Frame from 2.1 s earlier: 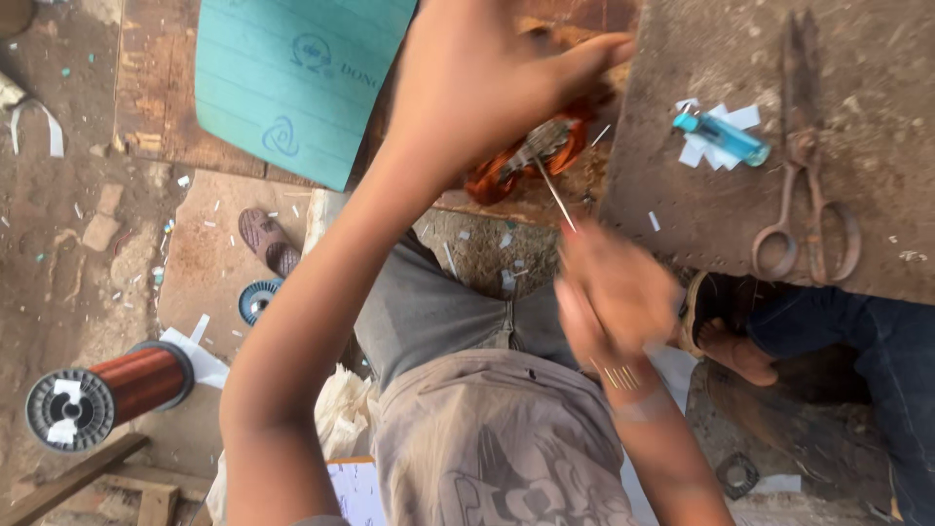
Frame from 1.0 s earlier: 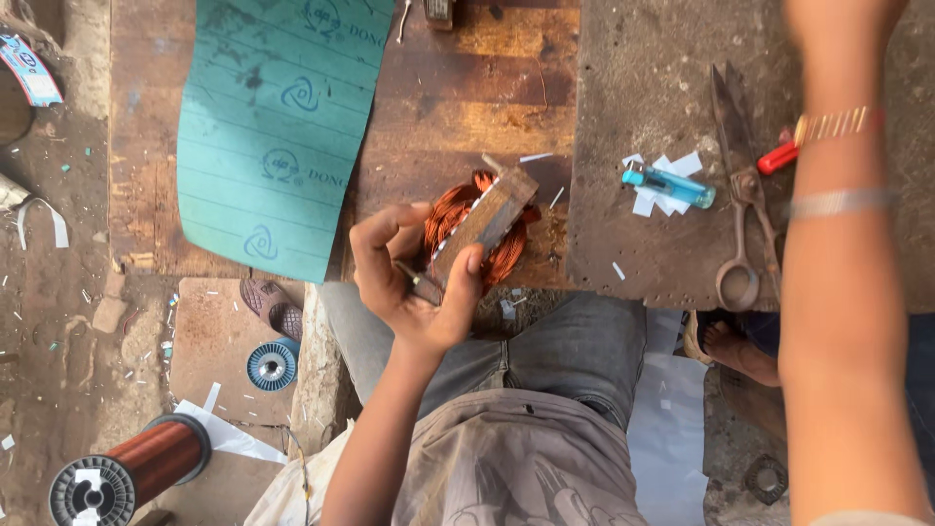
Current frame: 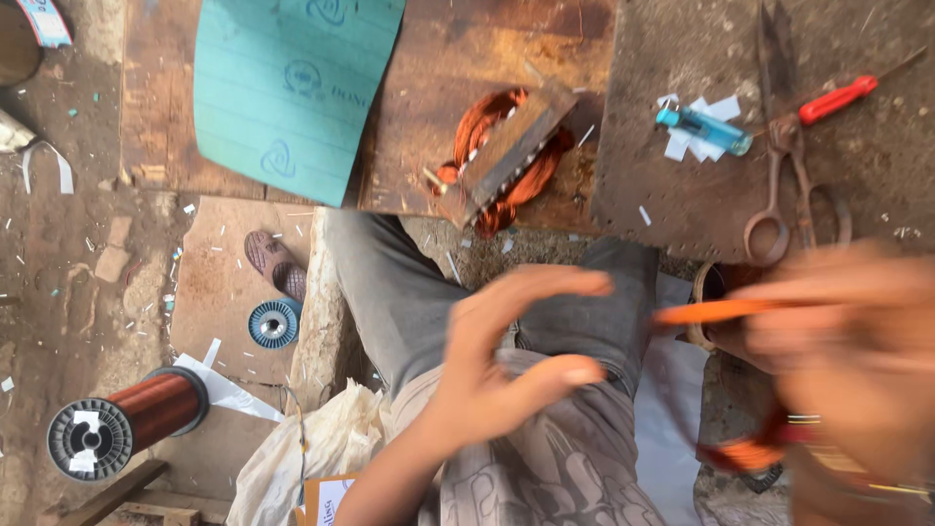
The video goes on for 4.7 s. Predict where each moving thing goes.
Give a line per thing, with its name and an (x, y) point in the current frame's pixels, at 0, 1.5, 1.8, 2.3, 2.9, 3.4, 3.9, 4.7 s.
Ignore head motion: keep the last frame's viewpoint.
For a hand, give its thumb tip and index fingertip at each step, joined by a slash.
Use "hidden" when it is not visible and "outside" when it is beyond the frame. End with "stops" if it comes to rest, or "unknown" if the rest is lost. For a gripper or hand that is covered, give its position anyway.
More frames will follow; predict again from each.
long loop of copper wire: (723, 383) (543, 346) (568, 323) (697, 327) (703, 221) (688, 230) (602, 200) (621, 200)
left hand: (571, 346)/(566, 299) (401, 310)/(424, 324) (414, 289)/(442, 308) (558, 304)/(571, 304) (450, 191)/(455, 154) (448, 65)/(464, 95) (490, 118)/(496, 111) (307, 181)/(306, 182)
right hand: (675, 337)/(684, 318) (674, 361)/(653, 358) (723, 319)/(707, 335) (588, 310)/(618, 262) (574, 210)/(576, 145) (542, 202)/(568, 179) (537, 221)/(560, 189) (568, 184)/(559, 157)

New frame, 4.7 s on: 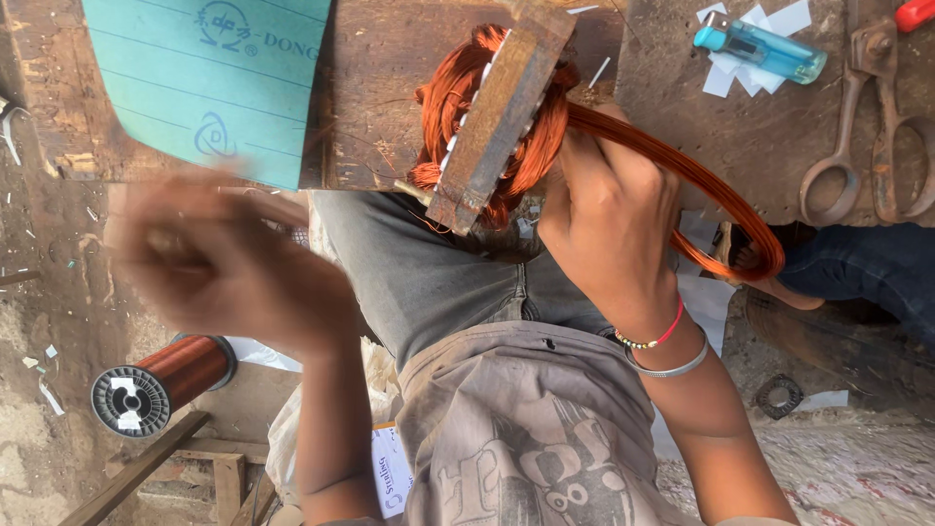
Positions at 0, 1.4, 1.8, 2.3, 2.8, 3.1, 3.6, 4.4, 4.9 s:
long loop of copper wire: (643, 183) (648, 174) (645, 173) (646, 172) (630, 169) (614, 147) (599, 141) (597, 149) (550, 180)
left hand: (219, 203)/(217, 204) (326, 49)/(294, 4) (389, 47)/outside (222, 109)/(244, 115) (410, 116)/(428, 95) (407, 119)/(413, 104) (408, 130)/(430, 106) (451, 108)/(469, 67) (388, 187)/(407, 162)
right hand: (573, 163)/(561, 129) (560, 151)/(554, 134) (548, 151)/(547, 127) (557, 155)/(548, 126) (562, 148)/(551, 133) (565, 146)/(558, 123) (537, 148)/(543, 125) (544, 184)/(547, 169) (649, 289)/(655, 270)

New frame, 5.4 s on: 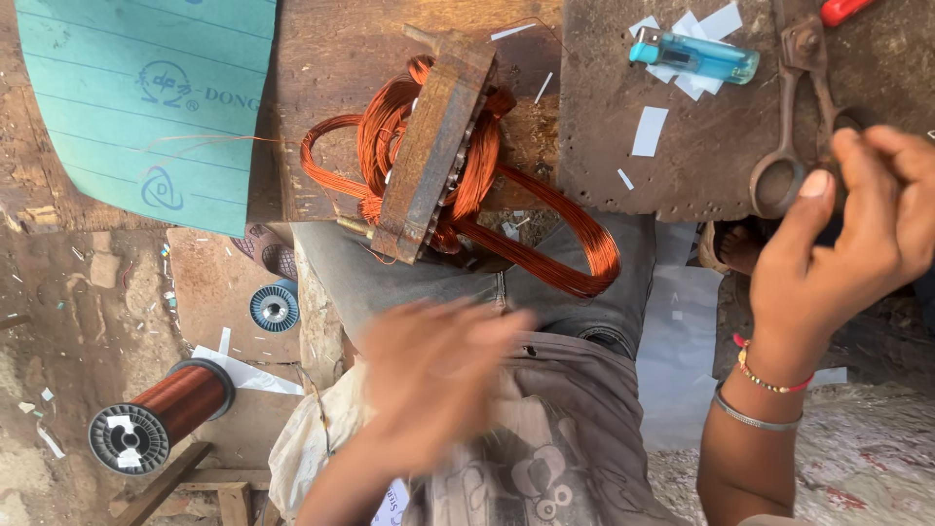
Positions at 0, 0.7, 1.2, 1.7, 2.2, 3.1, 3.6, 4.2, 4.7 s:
metal stator with copper windings: (432, 149) (432, 149) (432, 149) (432, 149) (432, 149) (432, 149) (432, 149) (447, 156) (458, 146)
long loop of copper wire: (497, 205) (497, 205) (497, 205) (497, 205) (497, 205) (497, 205) (497, 205) (538, 178) (549, 169)
large rusty scissors: (804, 50) (766, 218) (664, 355) (636, 357) (693, 317) (801, 68) stops
small white paper slip: (649, 131) (678, 183) (698, 259) (673, 267) (664, 293) (559, 358) (502, 372) (491, 219) hidden
left hand: (484, 355)/(529, 312) (678, 253)/(676, 191) (649, 262)/(649, 241) (643, 266)/(638, 248) (623, 293)/(627, 275) (537, 373)/(552, 353) (492, 366)/(497, 356) (364, 146)/(367, 127) (376, 162)/(378, 158)
right hand: (818, 192)/(825, 149) (698, 300)/(734, 268) (629, 434)/(607, 377) (594, 428)/(587, 375) (680, 343)/(650, 328) (591, 344)/(585, 333) (509, 370)/(521, 344) (526, 210)/(526, 200) (523, 175)/(501, 149)

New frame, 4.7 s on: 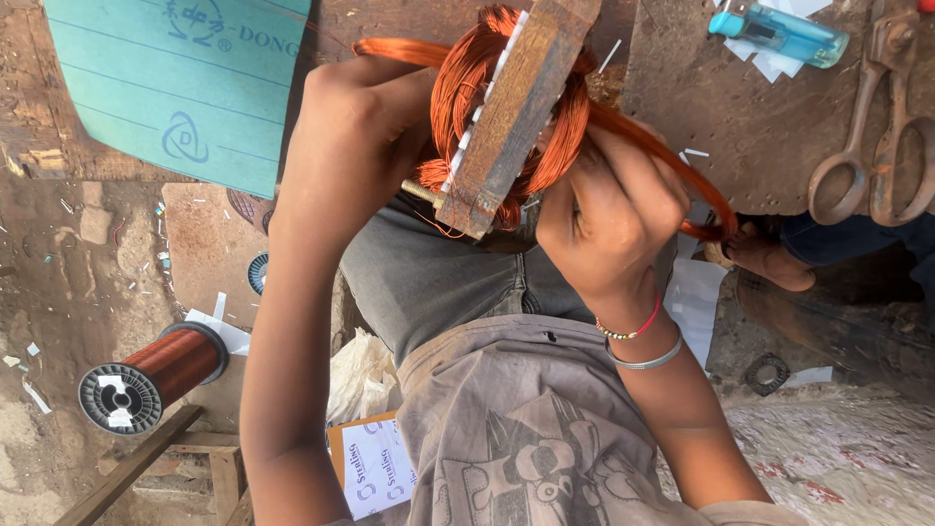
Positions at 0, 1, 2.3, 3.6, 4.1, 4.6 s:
long loop of copper wire: (606, 146) (602, 134) (594, 131) (584, 145) (574, 206) (567, 196)
left hand: (415, 127)/(419, 122) (413, 107)/(434, 93) (434, 72)/(431, 65) (419, 160)/(396, 103) (549, 104)/(515, 128) (443, 141)/(409, 118)
right hand: (574, 151)/(557, 120) (564, 130)/(545, 102) (552, 161)/(544, 144) (584, 222)/(622, 179) (593, 186)/(612, 160) (559, 152)/(569, 157)

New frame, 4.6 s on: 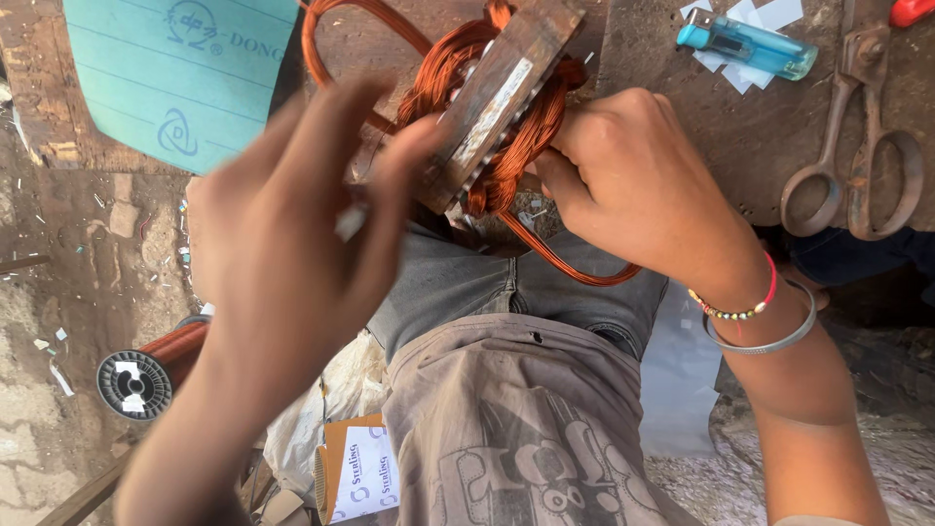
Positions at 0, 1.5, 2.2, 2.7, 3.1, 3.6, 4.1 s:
metal stator with copper windings: (497, 105) (465, 112) (471, 119) (464, 122) (453, 136) (467, 142) (459, 140)
long loop of copper wire: (548, 197) (532, 224) (531, 225) (533, 223) (527, 228) (506, 246) (506, 248)
left hand: (411, 141)/(381, 119) (392, 73)/(440, 59) (406, 112)/(450, 65) (405, 121)/(435, 91) (399, 134)/(424, 103) (421, 122)/(450, 94) (409, 123)/(453, 90)
right hand: (539, 154)/(550, 160) (522, 161)/(533, 140) (509, 155)/(504, 129) (514, 156)/(516, 143) (499, 166)/(503, 141) (497, 179)/(496, 166) (483, 180)/(500, 164)

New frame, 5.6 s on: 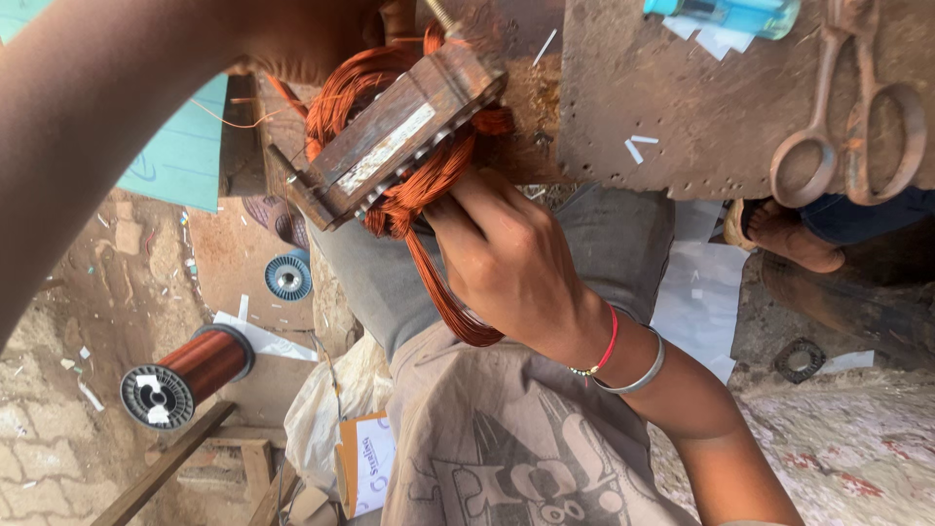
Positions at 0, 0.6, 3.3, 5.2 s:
metal stator with copper windings: (402, 134) (400, 132) (440, 130) (440, 130)
long loop of copper wire: (446, 263) (445, 268) (476, 262) (476, 262)
large rusty scissors: (852, 20) (852, 20) (883, 21) (877, 36)
right hand: (446, 216)/(428, 197) (461, 215)/(440, 187) (833, 151)/(879, 116) (600, 52)/outside

